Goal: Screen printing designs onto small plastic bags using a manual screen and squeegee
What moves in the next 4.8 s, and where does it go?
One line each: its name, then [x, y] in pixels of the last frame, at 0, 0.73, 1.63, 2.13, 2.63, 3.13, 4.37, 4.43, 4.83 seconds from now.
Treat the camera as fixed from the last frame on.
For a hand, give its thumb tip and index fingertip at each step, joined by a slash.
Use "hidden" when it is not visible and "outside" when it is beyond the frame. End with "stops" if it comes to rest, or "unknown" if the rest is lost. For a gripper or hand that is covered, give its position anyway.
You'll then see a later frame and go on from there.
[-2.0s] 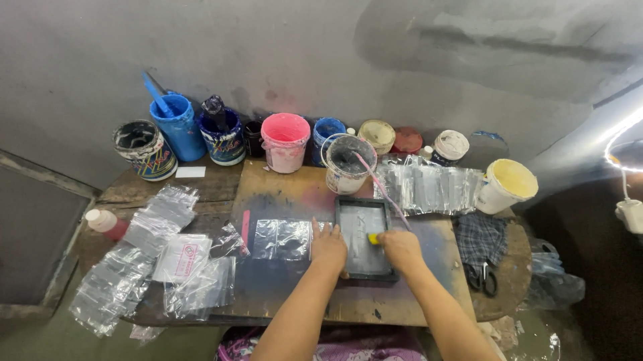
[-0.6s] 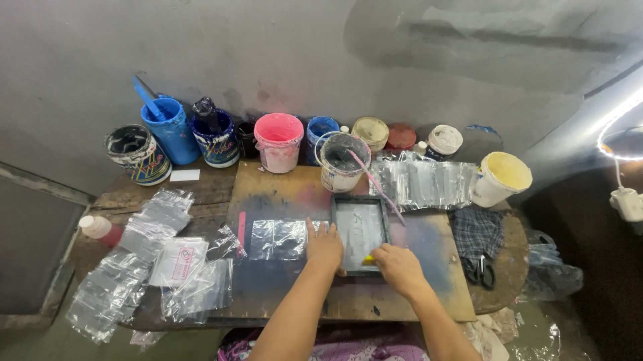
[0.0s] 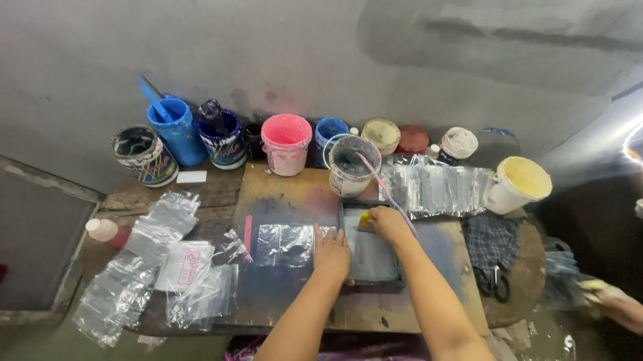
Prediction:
small yellow squeegee: [366, 220] [368, 259] [360, 223] [367, 239] [366, 238] [379, 266] [365, 247] [366, 256] [375, 214]
left hand: [344, 254]/[348, 240] [354, 286]/[347, 238] [348, 252]/[349, 240] [346, 259]/[349, 239] [343, 256]/[348, 239] [343, 256]/[348, 240] [342, 263]/[346, 239] stops
right hand: [368, 220]/[369, 217] [382, 267]/[376, 266] [371, 224]/[364, 229] [377, 244]/[375, 246] [377, 243]/[370, 241] [383, 266]/[383, 265] [379, 248]/[377, 253] [381, 258]/[377, 262] [382, 215]/[383, 216]

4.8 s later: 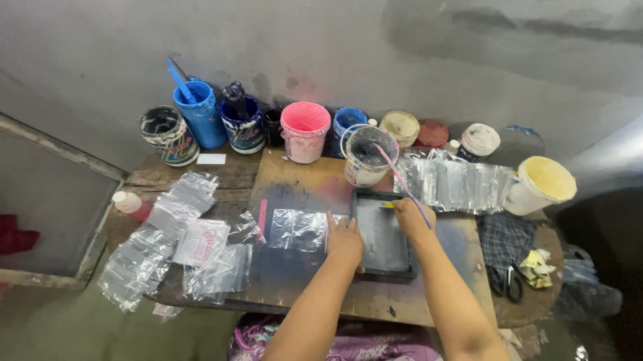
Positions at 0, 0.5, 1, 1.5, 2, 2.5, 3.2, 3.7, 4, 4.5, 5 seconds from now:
small yellow squeegee: [389, 206] [389, 258] [371, 244] [382, 198] [379, 235] [378, 235] [390, 213] [387, 206] [376, 198] [286, 215] [224, 212]
left hand: [350, 249]/[359, 228] [354, 244]/[359, 228] [353, 244]/[359, 228] [353, 244]/[358, 227] [359, 245]/[359, 235] [338, 280]/[324, 247] [377, 291]/[372, 257] [387, 253]/[379, 230] [310, 252]/[304, 234] [225, 255]/[208, 249] [201, 262]/[191, 248]
right hand: [396, 208]/[397, 208] [398, 261]/[393, 262] [376, 245]/[376, 241] [387, 203]/[388, 202] [386, 238]/[385, 240] [386, 240]/[383, 242] [390, 217]/[394, 212] [388, 209]/[391, 203] [382, 203]/[381, 195] [287, 215]/[284, 212] [223, 212]/[224, 209]

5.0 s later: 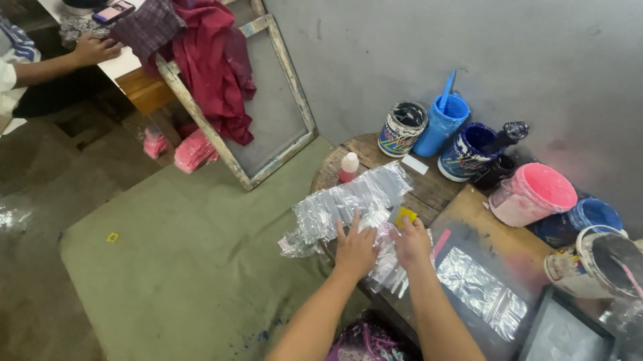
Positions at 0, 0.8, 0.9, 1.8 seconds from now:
small yellow squeegee: [405, 217] [551, 302] [573, 324] outside
left hand: [379, 247]/[375, 230] [508, 345]/[505, 307] [528, 358]/[525, 314] outside/[550, 328]
right hand: [406, 216]/[405, 214] [557, 305]/[555, 303] [578, 325]/[578, 323] outside

